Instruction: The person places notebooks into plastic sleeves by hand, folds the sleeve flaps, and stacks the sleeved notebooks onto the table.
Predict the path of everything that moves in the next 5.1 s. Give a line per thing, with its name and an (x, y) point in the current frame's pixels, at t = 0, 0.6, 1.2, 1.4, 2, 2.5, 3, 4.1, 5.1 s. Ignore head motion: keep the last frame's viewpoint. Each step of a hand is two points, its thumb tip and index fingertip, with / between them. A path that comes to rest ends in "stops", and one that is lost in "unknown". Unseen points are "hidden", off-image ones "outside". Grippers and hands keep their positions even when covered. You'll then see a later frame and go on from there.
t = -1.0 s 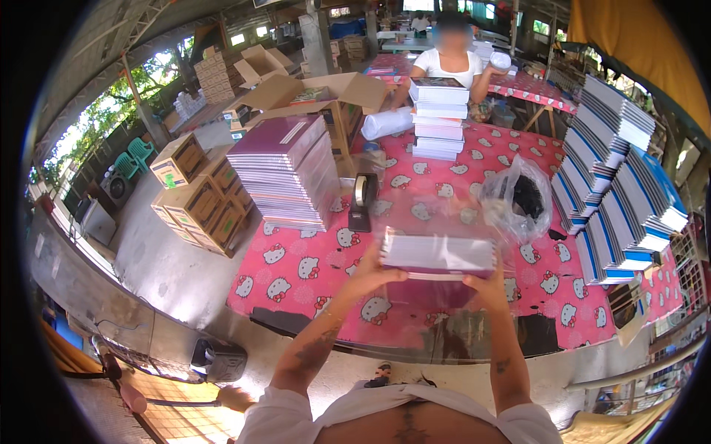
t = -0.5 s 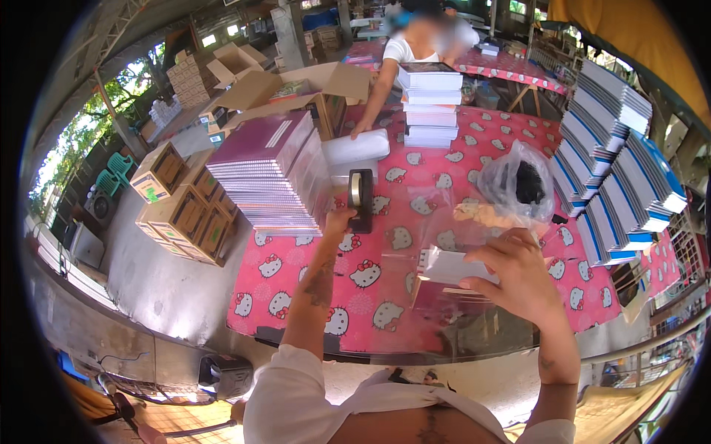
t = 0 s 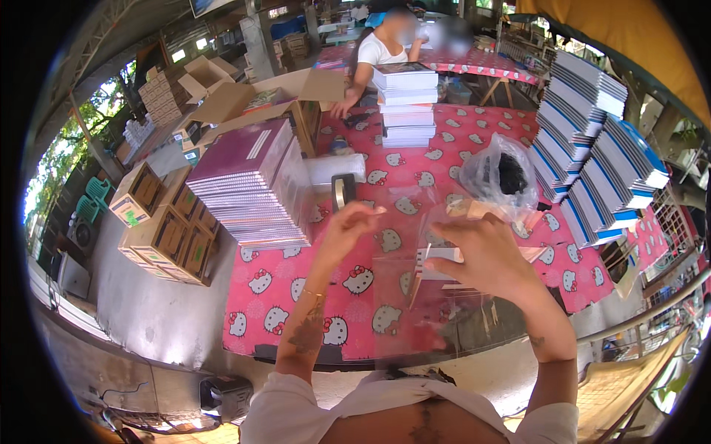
purple notebook bundle in clear plastic sleeve: (450, 273) (470, 282) (473, 277) (467, 283) (469, 275) (470, 281) (466, 274) (457, 271) (463, 267)
left hand: (366, 226)/(367, 218) (459, 231)/(462, 228) (470, 251)/(473, 244) (471, 252)/(471, 214) (442, 247)/(446, 225) (440, 288)/(447, 255) (441, 251)/(438, 226) (322, 227)/(319, 228) (420, 303)/(414, 280)
right hand: (434, 264)/(437, 227) (488, 309)/(491, 297) (487, 311)/(475, 277) (485, 306)/(474, 270) (486, 209)/(483, 186) (484, 295)/(483, 263) (484, 257)/(478, 233) (482, 246)/(476, 232) (484, 288)/(487, 256)

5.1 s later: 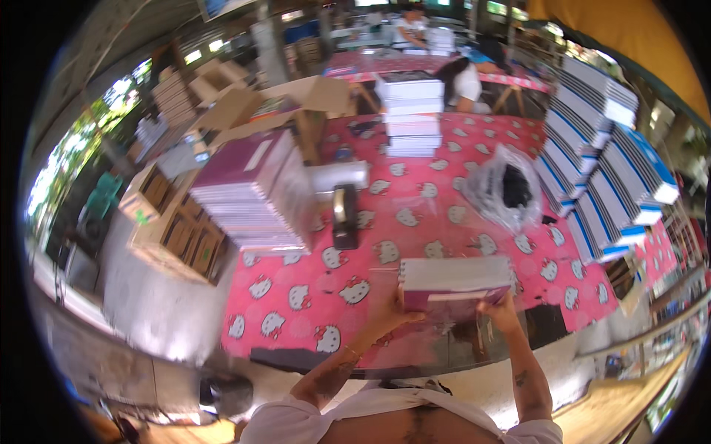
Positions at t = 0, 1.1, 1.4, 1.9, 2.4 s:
purple notebook bundle in clear plastic sleeve: (455, 284) (363, 124) stops
bundle of blue spiral notebooks: (648, 164) (648, 164) (648, 164) (651, 170) (624, 202)
left hand: (414, 317)/(409, 293) (191, 128)/(163, 136) (351, 88)/(321, 64) (614, 156)/(593, 150) (588, 213)/(585, 196)
right hand: (476, 306)/(483, 273) (691, 202)/(685, 205) (677, 186)/(667, 195) (677, 187)/(663, 189) (635, 263)/(636, 237)

